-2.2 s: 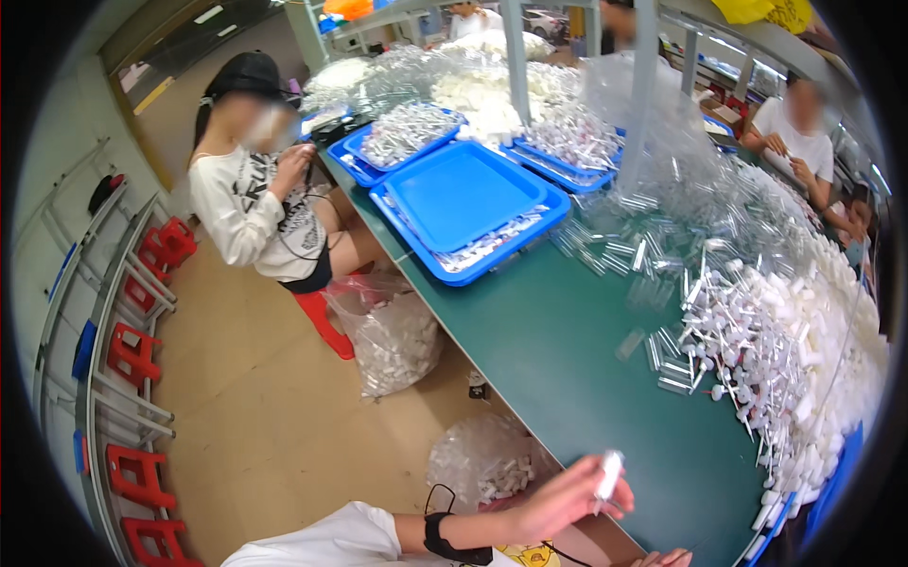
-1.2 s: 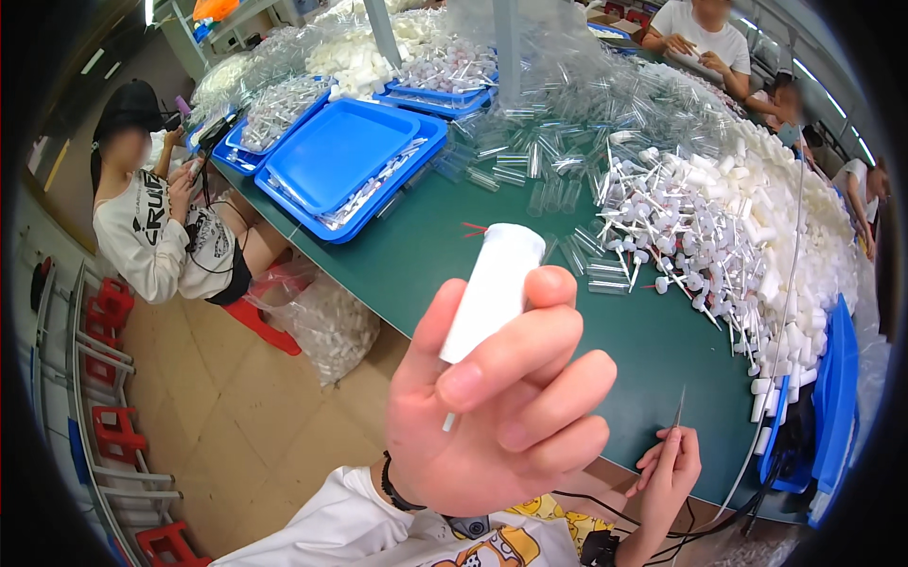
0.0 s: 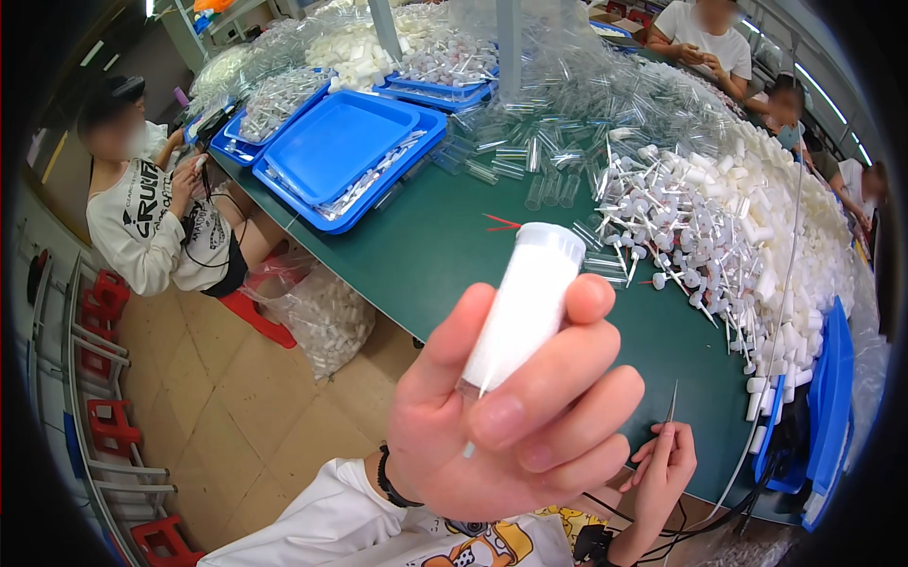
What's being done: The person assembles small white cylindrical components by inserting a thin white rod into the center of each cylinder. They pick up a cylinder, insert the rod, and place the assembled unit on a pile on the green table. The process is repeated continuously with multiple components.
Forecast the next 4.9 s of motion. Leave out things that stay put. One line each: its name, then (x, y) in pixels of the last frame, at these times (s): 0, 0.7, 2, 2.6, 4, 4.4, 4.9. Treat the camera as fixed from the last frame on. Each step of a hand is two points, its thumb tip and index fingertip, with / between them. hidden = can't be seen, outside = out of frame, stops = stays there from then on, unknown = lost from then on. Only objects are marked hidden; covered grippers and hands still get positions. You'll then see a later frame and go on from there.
assembled white cylinder in clear tube: hidden (551, 292) (481, 357) (562, 383) (465, 429) hidden hidden
metal tweezers: (671, 408) (673, 406) (607, 377) (526, 272) stops
right hand: (672, 425)/(653, 433) (671, 426)/(654, 433) (613, 410)/(618, 390) (578, 372)/(589, 340) (660, 468)/(677, 448) (658, 472)/(677, 452) (722, 449)/(743, 428)

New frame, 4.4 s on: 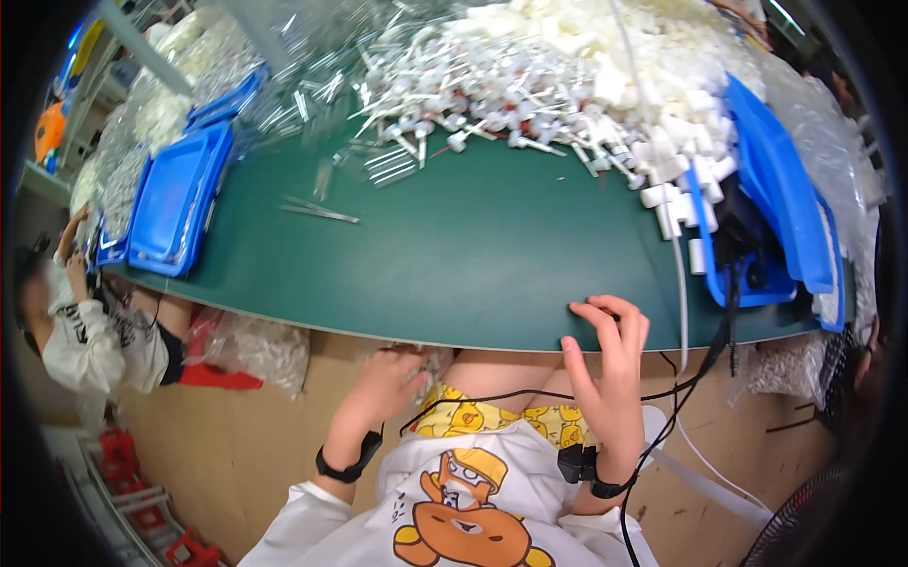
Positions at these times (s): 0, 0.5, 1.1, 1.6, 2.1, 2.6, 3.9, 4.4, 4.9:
white foam cylinder: (698, 257) (698, 257) (509, 263) (421, 260) (404, 250) (404, 244) (487, 390) (494, 400) (510, 394)
thin white rod with cap and red wires: (457, 142) (457, 142) (457, 142) (457, 142) (464, 175) (474, 229) (525, 385) (540, 389) (535, 353)
left hand: (423, 380)/(422, 355) (507, 293)/(512, 249) (491, 276)/(491, 245) (443, 255)/(448, 246) (436, 244)/(429, 233) (419, 235)/(420, 215) (501, 386)/(514, 349) (508, 389)/(506, 361) (517, 379)/(505, 350)
right hand: (573, 343)/(582, 312) (649, 286)/(667, 253) (519, 352)/(524, 291) (505, 206)/(510, 188) (466, 151)/(450, 131) (494, 196)/(469, 176) (503, 404)/(512, 368) (517, 411)/(522, 377) (514, 360)/(535, 344)

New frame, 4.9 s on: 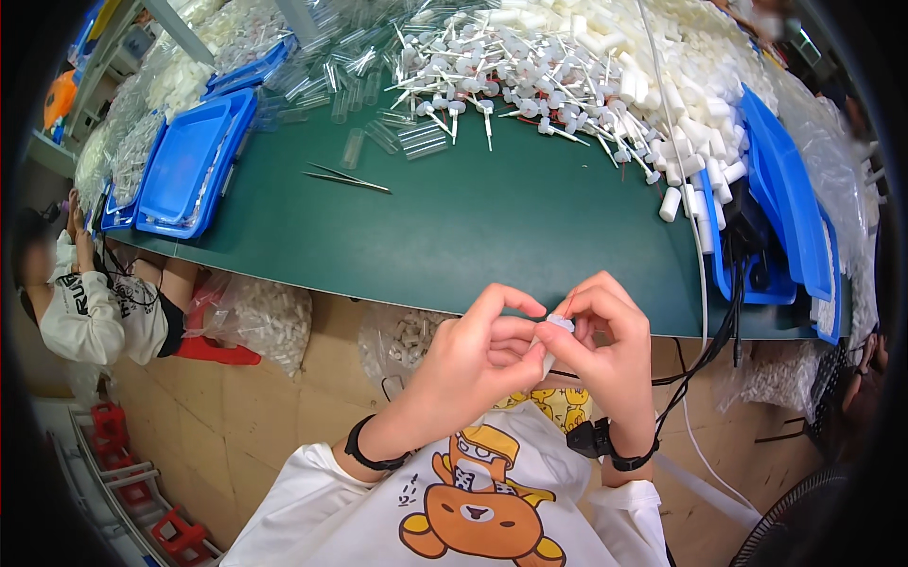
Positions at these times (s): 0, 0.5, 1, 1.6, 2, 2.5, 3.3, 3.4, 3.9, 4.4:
white foam cylinder: (546, 356) (547, 356) (549, 336) (555, 280) (559, 280) (567, 362) (564, 354) (563, 354) (547, 387) (543, 381)
thin white rod with cap and red wires: (559, 326) (553, 332) (560, 323) (566, 261) (574, 264) (603, 369) (596, 339) (593, 339) (576, 378) (577, 370)
clear plastic tube: (426, 149) (426, 149) (426, 149) (426, 149) (434, 190) (518, 357) (528, 369) (526, 368) (529, 391) (535, 382)
left hand: (543, 349)/(531, 321) (543, 353)/(528, 329) (543, 348)/(540, 324) (440, 192)/(424, 149) (436, 204)/(424, 166) (523, 386)/(540, 320) (536, 394)/(546, 341) (534, 390)/(545, 341) (516, 392)/(516, 409) (530, 404)/(531, 374)
right hand: (539, 332)/(560, 317) (561, 330)/(549, 314) (540, 362)/(541, 307) (547, 290)/(539, 256) (552, 288)/(553, 256) (539, 376)/(573, 345) (543, 368)/(569, 331) (539, 368)/(567, 332) (539, 418)/(542, 372) (542, 383)/(551, 361)

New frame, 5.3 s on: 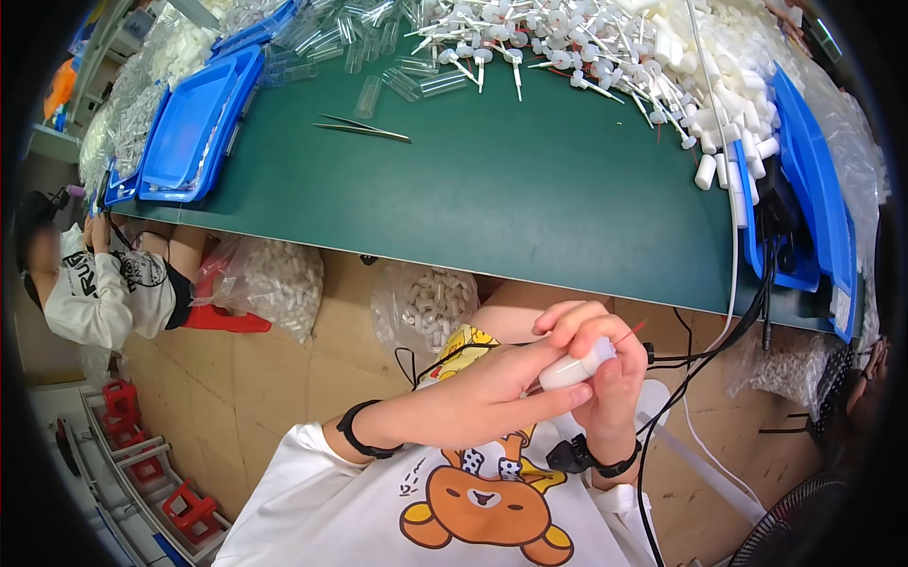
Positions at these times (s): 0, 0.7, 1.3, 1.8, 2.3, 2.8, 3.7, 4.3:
white foam cylinder: (570, 370) (558, 348) (549, 324) (543, 326) (548, 319) (539, 329) (518, 324) (522, 324)
thin white rod with cap and red wires: (603, 350) (571, 329) (551, 308) (543, 314) (549, 307) (545, 318) (520, 314) hidden
clear plastic tube: (567, 371) (557, 351) (551, 323) (547, 323) (551, 317) (541, 329) (521, 319) (527, 313)
left hand: (579, 396)/(586, 373) (557, 342)/(574, 363) (548, 322)/(560, 331) (536, 339)/(544, 350) (544, 324)/(558, 327) (539, 329)/(555, 325) (532, 324)/(534, 329) (541, 319)/(541, 336)
right hand: (612, 372)/(567, 352) (600, 331)/(536, 300) (523, 320)/(530, 302) (525, 318)/(527, 308) (532, 310)/(527, 301) (522, 356)/(540, 301) (497, 337)/(498, 308) (515, 332)/(514, 311)

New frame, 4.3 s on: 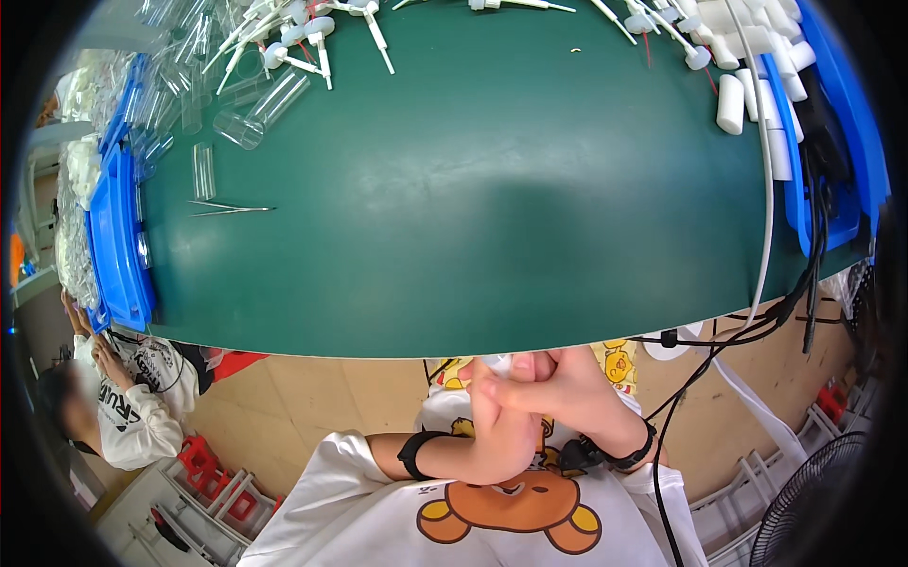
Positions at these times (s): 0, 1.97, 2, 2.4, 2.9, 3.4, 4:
white foam cylinder: (731, 103) (720, 183) (685, 213) (406, 287) (435, 320) (447, 327) (463, 371)
thin white rod with cap and red wires: (697, 58) (697, 58) (697, 58) (697, 58) (704, 77) (696, 113) (609, 411)
left hand: (520, 357)/(526, 371) (500, 390)/(504, 362) (496, 388)/(497, 353) (386, 274)/(402, 241) (438, 304)/(434, 274) (428, 309)/(411, 266) (483, 368)/(463, 309)
right hand: (490, 382)/(487, 349) (640, 253)/(692, 195) (612, 289)/(665, 230) (592, 268)/(621, 225) (701, 148)/(715, 106) (710, 143)/(705, 101) (597, 415)/(619, 379)

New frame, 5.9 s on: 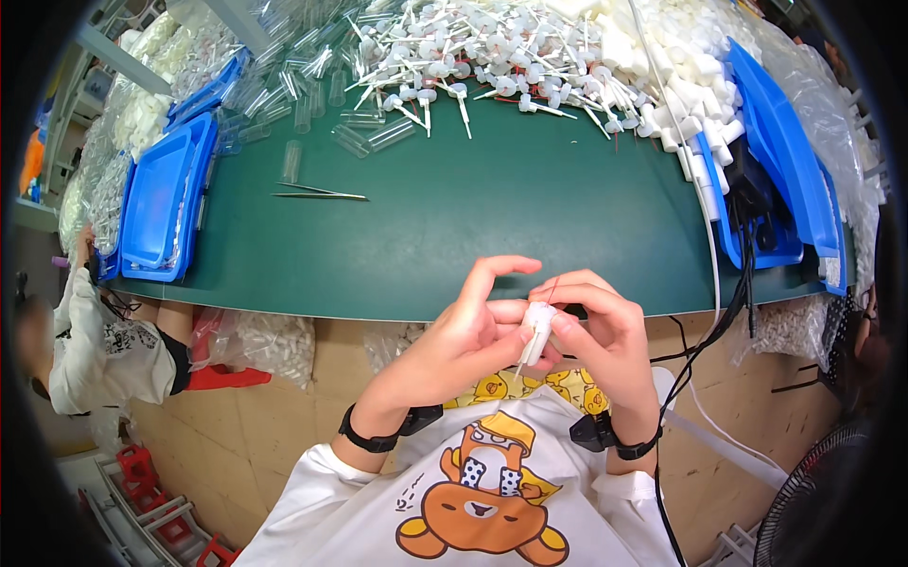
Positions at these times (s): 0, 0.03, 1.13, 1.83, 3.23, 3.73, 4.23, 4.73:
white foam cylinder: (536, 335) (536, 334) (547, 325) (616, 269) (560, 395) (559, 378) (555, 363) (551, 374)
thin white rod with cap and red wires: (539, 315) (540, 314) (552, 311) (630, 250) (589, 391) (572, 356) (579, 345) (566, 355)
clear plastic tube: (291, 162) (291, 162) (291, 162) (291, 162) (517, 402) (532, 410) (521, 389) (526, 403)
left hand: (531, 327)/(534, 266) (531, 329)/(534, 267) (536, 332)/(543, 308) (312, 196)/(299, 167) (530, 421)/(526, 384) (543, 431)/(548, 420) (544, 404)/(532, 404) (549, 410)/(547, 418)
right hand: (552, 324)/(542, 298) (553, 325)/(543, 300) (523, 352)/(530, 290) (609, 275)/(599, 245) (539, 412)/(548, 386) (551, 401)/(543, 372) (538, 391)/(543, 356) (546, 398)/(535, 363)

